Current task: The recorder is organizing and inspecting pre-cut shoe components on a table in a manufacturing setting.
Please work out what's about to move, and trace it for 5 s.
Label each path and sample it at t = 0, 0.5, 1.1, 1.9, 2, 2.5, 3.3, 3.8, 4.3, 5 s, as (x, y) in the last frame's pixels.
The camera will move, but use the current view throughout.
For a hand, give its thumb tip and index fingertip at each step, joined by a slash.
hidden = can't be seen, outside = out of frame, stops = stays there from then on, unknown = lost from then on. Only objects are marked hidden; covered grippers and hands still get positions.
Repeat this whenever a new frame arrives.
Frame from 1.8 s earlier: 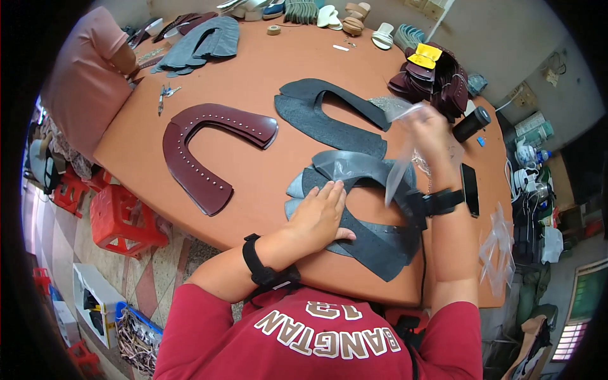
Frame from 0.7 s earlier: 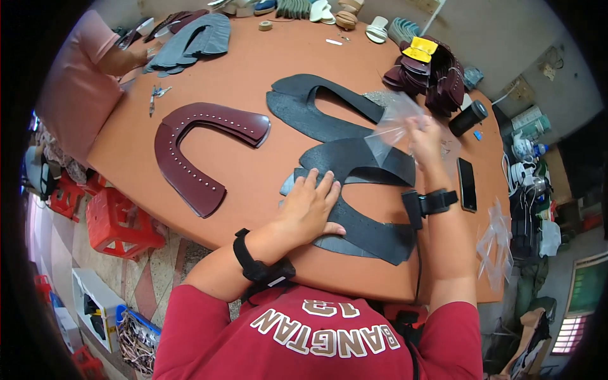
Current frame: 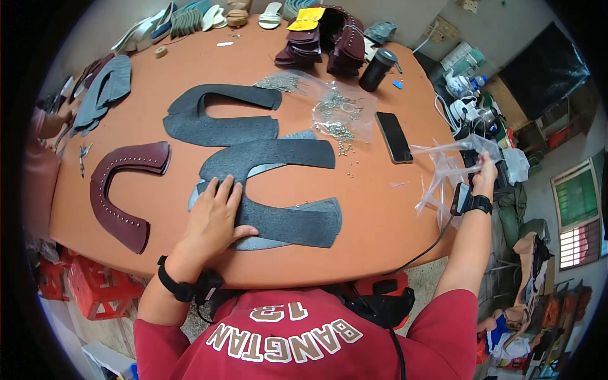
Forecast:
dark grey U-shaped shoe piece: (226, 168) (219, 177) (212, 188) (220, 192) (217, 188) (189, 86) (180, 112) stops
dark grey U-shaped shoe piece: (195, 197) (195, 197) (195, 197) (195, 197) (195, 197) (195, 197) (214, 176) (220, 191) stops
clear plastic backing film: (458, 149) (454, 176) (441, 169) (434, 170) stops
clear plastic backing film: hidden hidden hidden hidden hidden (228, 182) (227, 168) (229, 181) stops
left hand: (254, 233)/(237, 185) (237, 244)/(226, 197) (235, 256)/(238, 210) (210, 200)/(199, 173) (205, 183)/(197, 164) (179, 93)/(172, 77) (269, 217)/(283, 183) (291, 230)/(297, 207) (326, 212)/(325, 193) (327, 208)/(329, 191)
right hand: (481, 150)/(479, 152) (469, 180)/(471, 191) (465, 163)/(465, 156) (325, 209)/(317, 206) (325, 207)/(321, 204) (327, 202)/(322, 198) (354, 161)/(352, 160) (340, 197)/(339, 190) (340, 198)/(340, 192) (341, 200)/(346, 196)

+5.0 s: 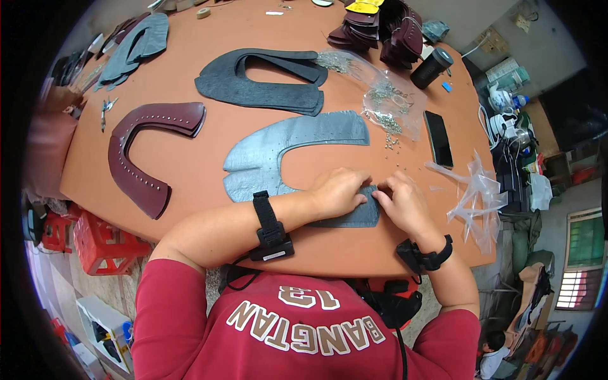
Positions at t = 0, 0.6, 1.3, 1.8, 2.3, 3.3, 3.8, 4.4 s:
dark grey U-shaped shoe piece: (255, 165) (255, 165) (255, 165) (255, 163) (257, 164) (261, 171) (263, 180) (247, 172)
clear plastic backing film: (262, 155) (262, 154) (263, 155) (262, 153) (268, 162) (253, 152) (233, 137) (234, 140)
left hand: (363, 200)/(367, 182) (363, 201)/(370, 183) (363, 201)/(369, 184) (362, 200)/(364, 195) (314, 227)/(312, 222) (306, 234)/(305, 217) (312, 250)/(308, 212) (286, 226)/(271, 180)
right hand: (378, 193)/(383, 190) (374, 190)/(379, 187) (376, 192)/(377, 188) (378, 188)/(375, 188) (379, 212)/(373, 207) (291, 192)/(284, 184) (248, 152)/(250, 144) (252, 150)/(250, 142)

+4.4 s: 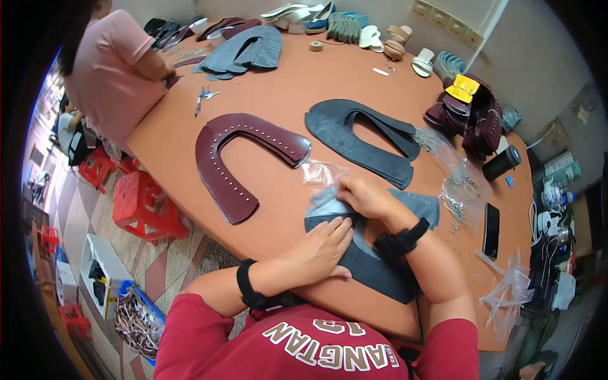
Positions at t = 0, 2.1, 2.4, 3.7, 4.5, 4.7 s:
dark grey U-shaped shoe piece: (333, 217) (370, 160) (349, 126) (332, 124) stops
film-covered grey U-shaped shoe piece: hidden (359, 220) (359, 220) (359, 220) (359, 220) (347, 216)
clear plastic backing film: (322, 180) (509, 281) (511, 277) stops
left hand: (348, 273)/(350, 231) (349, 191)/(370, 160) (350, 144)/(352, 112) (360, 301)/(388, 247) (355, 263)/(371, 243) (359, 279)/(371, 261)
right hand: (340, 198)/(339, 190) (530, 290)/(528, 293) (524, 286)/(526, 286) (527, 349)/(557, 302) (444, 279)/(449, 263) (423, 294)/(432, 266)

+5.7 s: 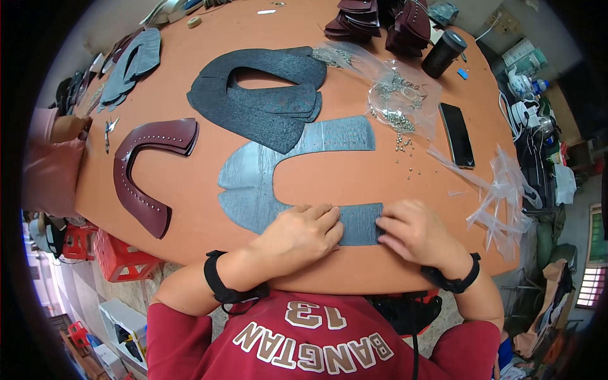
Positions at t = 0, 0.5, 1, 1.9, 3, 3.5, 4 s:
left hand: (329, 246)/(336, 225) (327, 235)/(325, 226) (327, 232)/(322, 224) (326, 235)/(322, 226) (324, 239)/(322, 229) (331, 248)/(360, 236) (334, 259)/(357, 235)
right hand: (386, 237)/(384, 221) (390, 244)/(385, 237) (385, 242)/(387, 239) (387, 242)/(389, 239) (376, 243)/(376, 237) (360, 216)/(363, 214) (368, 228)/(370, 222)

